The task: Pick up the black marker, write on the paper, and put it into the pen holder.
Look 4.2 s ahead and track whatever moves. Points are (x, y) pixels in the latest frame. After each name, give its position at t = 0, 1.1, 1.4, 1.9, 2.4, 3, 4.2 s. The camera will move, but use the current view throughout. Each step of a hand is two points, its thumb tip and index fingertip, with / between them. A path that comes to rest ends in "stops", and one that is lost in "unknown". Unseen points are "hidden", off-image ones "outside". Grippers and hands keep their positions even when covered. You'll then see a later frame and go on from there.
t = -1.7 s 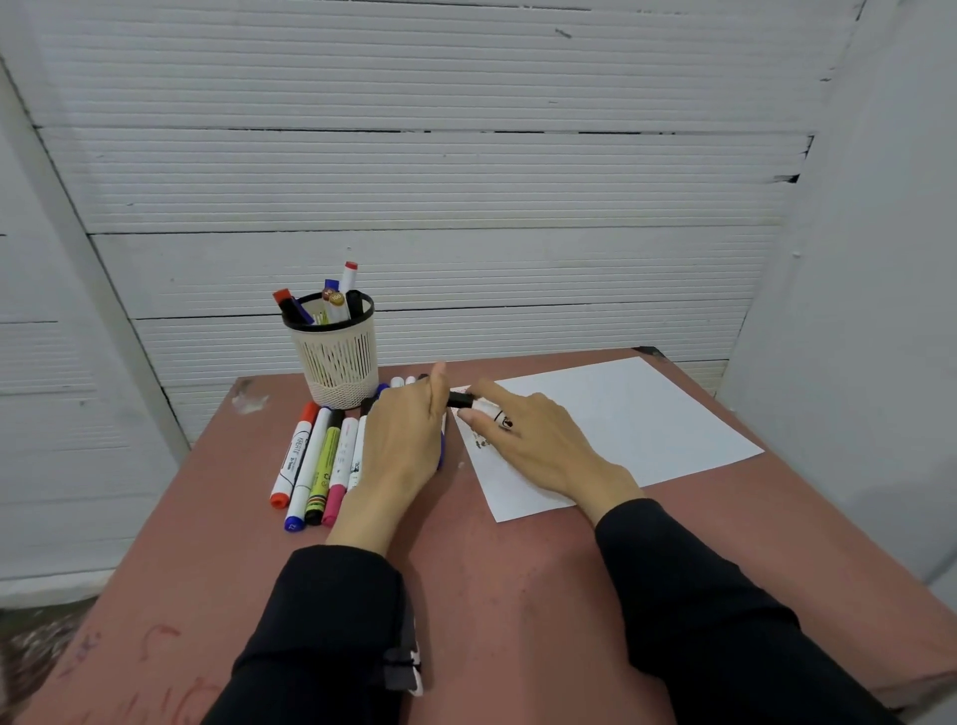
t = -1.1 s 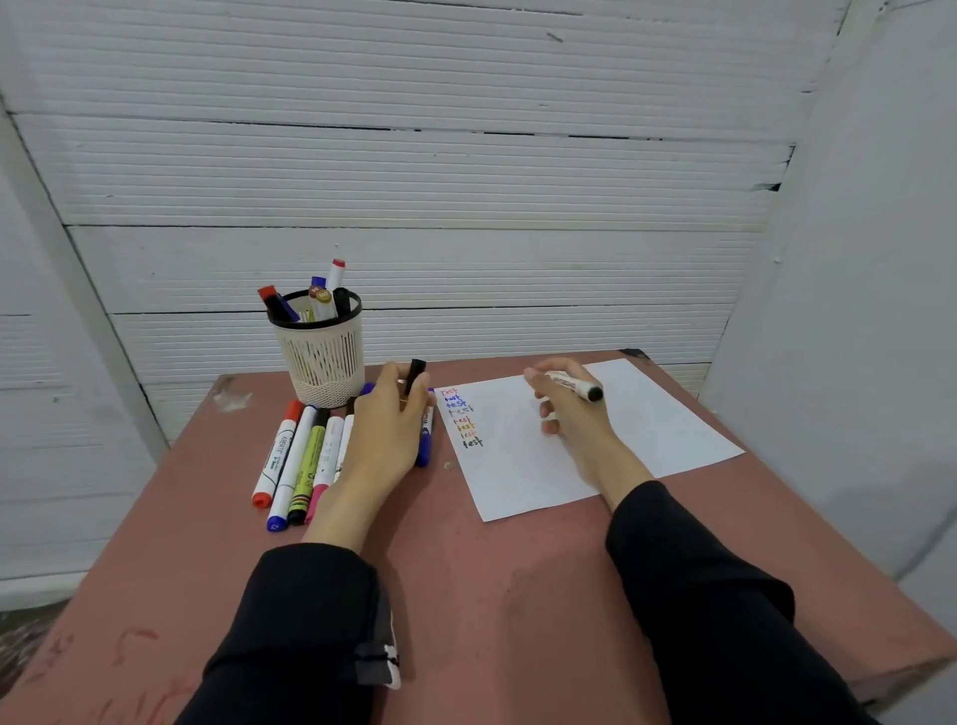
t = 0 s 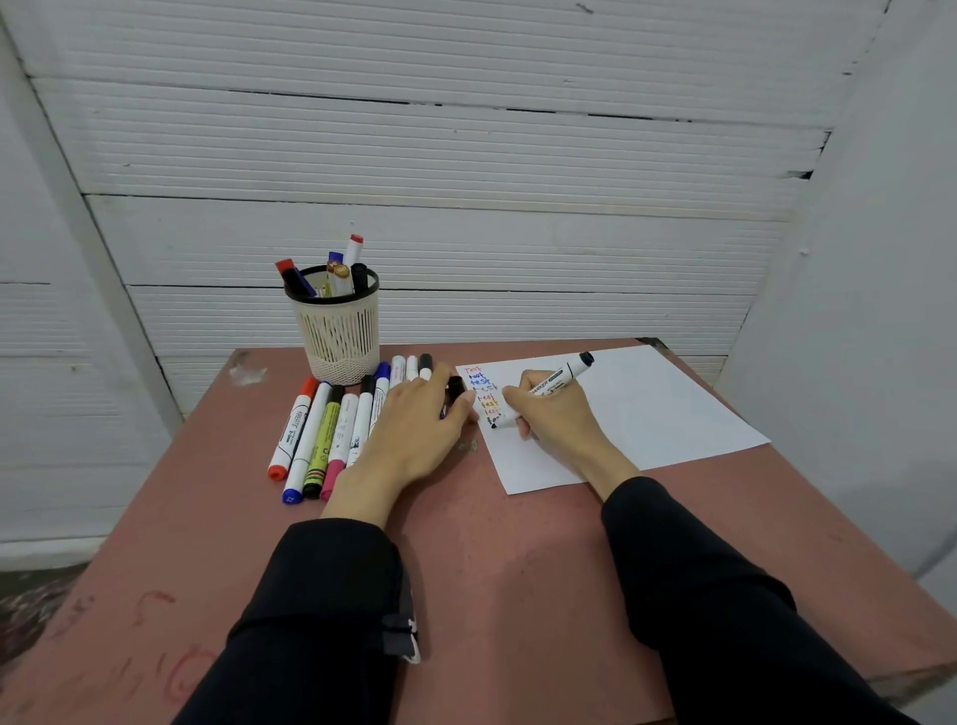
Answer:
black marker with printed white barrel: (550, 384) (561, 379) (565, 375) (570, 371) (548, 362) (528, 362) (293, 263)
black marker cap: (453, 389) (457, 389) (456, 389) (465, 372) (468, 375) (476, 374) hidden
left hand: (469, 386)/(460, 387) (473, 387)/(463, 386) (472, 387)/(463, 389) (467, 373)/(471, 372) (468, 374)/(472, 366) (475, 372)/(470, 388) (289, 260)/(300, 239)
right hand: (509, 395)/(524, 410) (525, 391)/(548, 399) (529, 392)/(556, 397) (534, 350)/(540, 366) (535, 358)/(541, 365) (518, 348)/(521, 366) (442, 393)/(427, 384)

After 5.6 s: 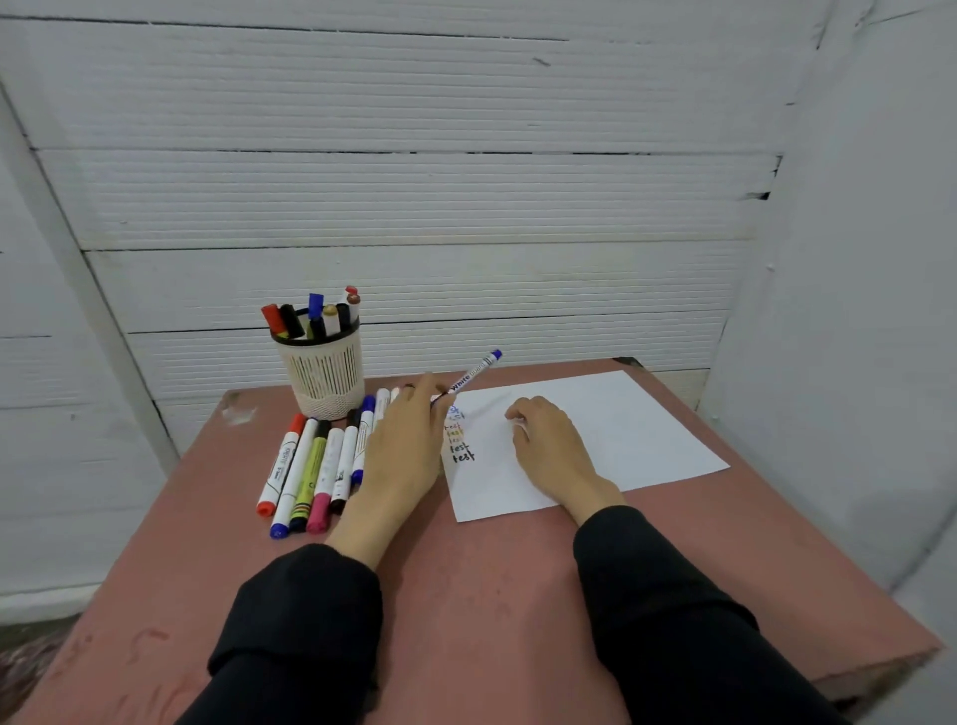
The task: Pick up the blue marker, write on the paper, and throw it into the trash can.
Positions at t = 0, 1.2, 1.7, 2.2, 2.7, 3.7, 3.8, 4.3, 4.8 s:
thin blue marker: hidden (467, 430) (528, 396) (530, 404) (517, 425) (527, 420) (529, 420) (522, 399) (509, 394)
blue marker cap: hidden (442, 423) (417, 393) (433, 410) (438, 414) (438, 414) (438, 414) (442, 415) (447, 411)
left hand: (446, 390)/(444, 394) (424, 393)/(422, 401) (426, 392)/(419, 397) (444, 410)/(433, 432) (450, 413)/(441, 435) (450, 414)/(443, 435) (450, 415)/(443, 436) (448, 415)/(448, 408) (451, 411)/(452, 404)
right hand: (523, 425)/(508, 414) (445, 424)/(464, 439) (529, 381)/(516, 371) (509, 380)/(517, 409) (495, 411)/(511, 433) (511, 411)/(521, 427) (514, 414)/(529, 425) (508, 394)/(500, 400) (505, 380)/(506, 392)

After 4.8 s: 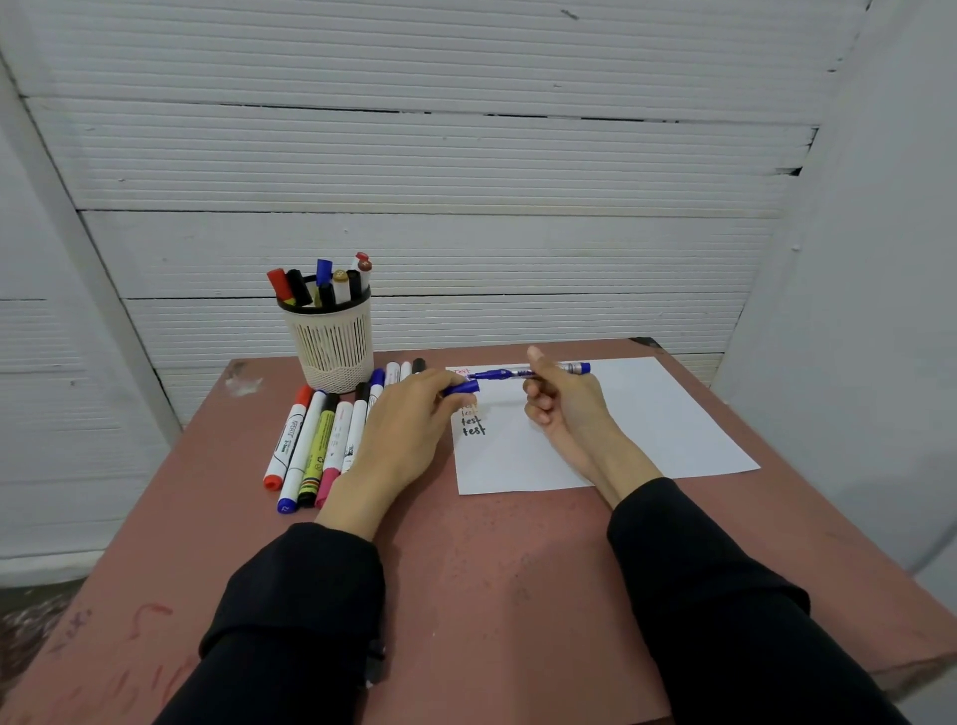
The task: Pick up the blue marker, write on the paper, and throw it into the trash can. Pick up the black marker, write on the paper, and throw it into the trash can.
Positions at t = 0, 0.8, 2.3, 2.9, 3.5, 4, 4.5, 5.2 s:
thin blue marker: (529, 371) (522, 378) outside outside hidden hidden hidden hidden
blue marker cap: (462, 387) (477, 389) outside hidden hidden hidden hidden hidden
black marker with plain white barrel: (419, 366) (419, 366) (419, 366) (419, 366) (419, 366) (419, 366) (419, 366) (447, 345)
black marker cap: (419, 365) (419, 365) (419, 365) (419, 365) (419, 365) (419, 365) (419, 365) (436, 375)
left hand: (466, 387)/(467, 379) (477, 383)/(478, 386) (842, 472)/(813, 453) (815, 474)/(784, 475) (776, 420)/(773, 417) (438, 406)/(436, 402) (431, 409)/(396, 400) (440, 327)/(462, 340)
right hand: (524, 356)/(525, 368) (508, 363)/(520, 378) outside (871, 674)/(857, 652) (904, 435)/(872, 432) (585, 410)/(566, 391) (522, 412)/(522, 394) (529, 388)/(517, 388)

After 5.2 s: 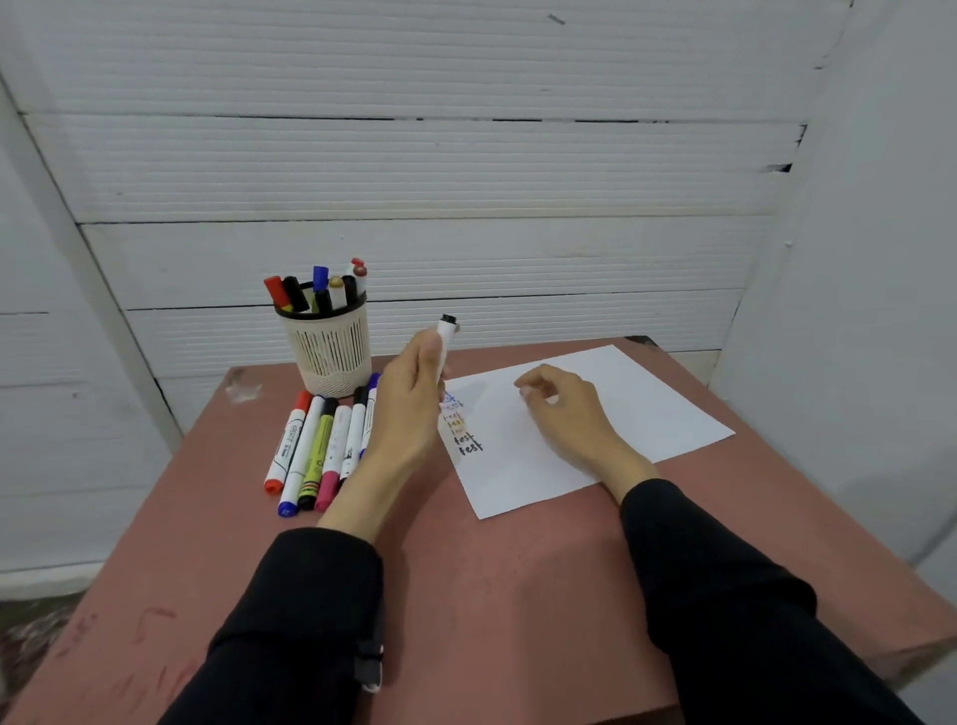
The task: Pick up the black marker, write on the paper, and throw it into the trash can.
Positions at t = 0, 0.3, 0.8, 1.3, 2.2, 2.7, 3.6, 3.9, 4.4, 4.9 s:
black marker with plain white barrel: (443, 347) (494, 381) (483, 381) (484, 414) (541, 361) (555, 376) (550, 393) (546, 395) (552, 391) (596, 374)
black marker cap: (436, 378) (443, 382) (455, 389) (454, 404) (407, 369) (442, 391) (449, 403) stops
left hand: (435, 329)/(457, 341) (491, 386)/(484, 352) (418, 391)/(428, 343) (411, 400)/(426, 343) (424, 363)/(424, 379) (453, 383)/(459, 409) (462, 396)/(465, 422) (465, 397)/(463, 424) (467, 398)/(457, 429) (466, 398)/(446, 425)
right hand: (525, 387)/(513, 388) (518, 351)/(519, 377) (494, 375)/(490, 377) (458, 408)/(493, 426) (518, 375)/(522, 367) (529, 353)/(514, 376) (507, 407)/(527, 415) (510, 409)/(531, 414) (513, 405)/(540, 406) (544, 354)/(559, 372)

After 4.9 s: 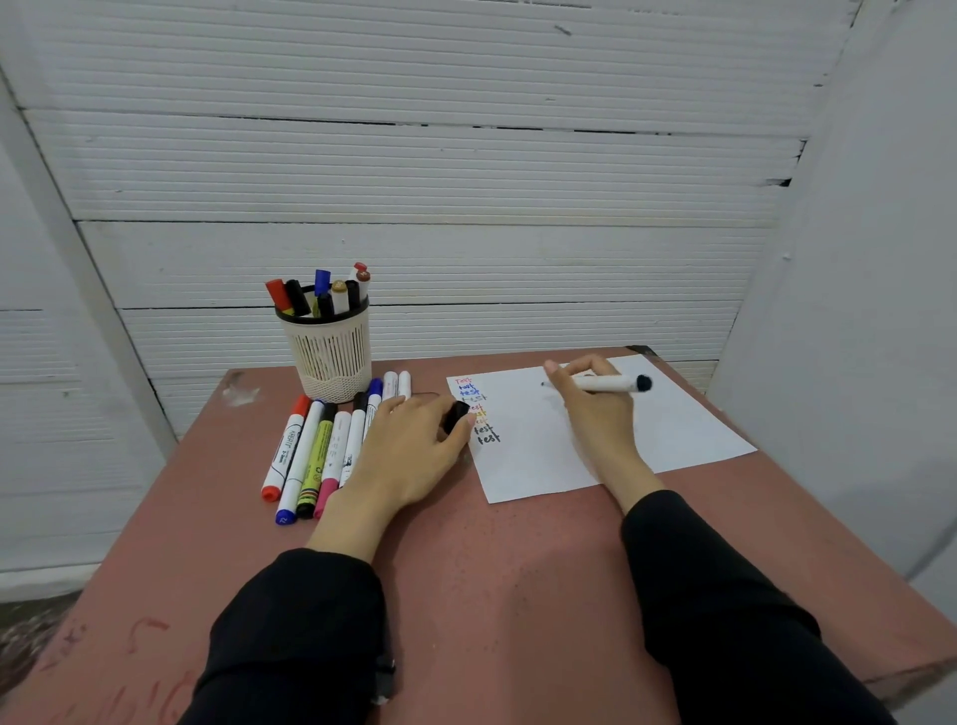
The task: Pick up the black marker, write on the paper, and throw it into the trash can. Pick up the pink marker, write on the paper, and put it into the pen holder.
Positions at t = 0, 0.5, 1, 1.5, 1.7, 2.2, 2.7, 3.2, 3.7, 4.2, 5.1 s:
black marker with plain white barrel: (598, 384) (536, 414) (544, 368) (547, 368) (530, 375) (530, 375) (546, 369) (950, 438) (863, 638) hidden hidden
black marker cap: (455, 414) (437, 393) (456, 387) (463, 390) (474, 394) (476, 395) (490, 389) (895, 470) (854, 675) hidden hidden
white sheet of paper: (597, 423) (563, 429) stops
left hand: (468, 407)/(448, 434) (445, 391)/(446, 387) (455, 388)/(465, 381) (466, 396)/(470, 383) (476, 403)/(478, 384) (471, 391)/(473, 403) (488, 410)/(483, 373) (806, 469)/(766, 443) (823, 492)/(782, 464) (812, 480)/(780, 472) (423, 411)/(414, 396)
right hand: (548, 363)/(562, 382) (509, 404)/(507, 402) (520, 358)/(520, 374) (526, 355)/(523, 377) (513, 361)/(511, 382) (506, 368)/(506, 382) (561, 336)/(557, 364) (952, 411)/outside (859, 623)/(857, 625) (888, 596)/(864, 590) (518, 401)/(518, 378)

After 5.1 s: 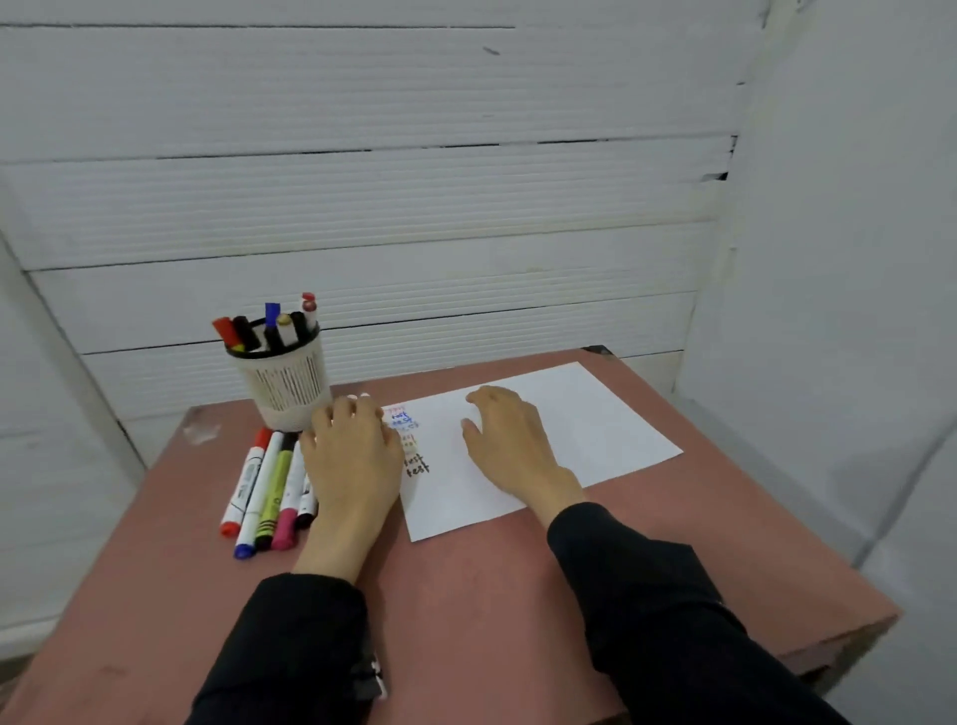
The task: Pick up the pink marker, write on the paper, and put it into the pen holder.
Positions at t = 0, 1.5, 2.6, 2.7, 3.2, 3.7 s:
white marker with pink ends: (365, 398) (373, 386) (420, 423) (422, 424) (442, 418) (442, 426)
left hand: (379, 432)/(370, 418) (350, 359)/(363, 351) (370, 425)/(360, 381) (365, 400)/(360, 418) (411, 407)/(411, 403) (409, 411)/(408, 400)
right hand: (471, 413)/(472, 390) (503, 364)/(487, 389) (407, 425)/(415, 420) (408, 421)/(418, 423) (419, 418)/(425, 403) (420, 421)/(425, 408)

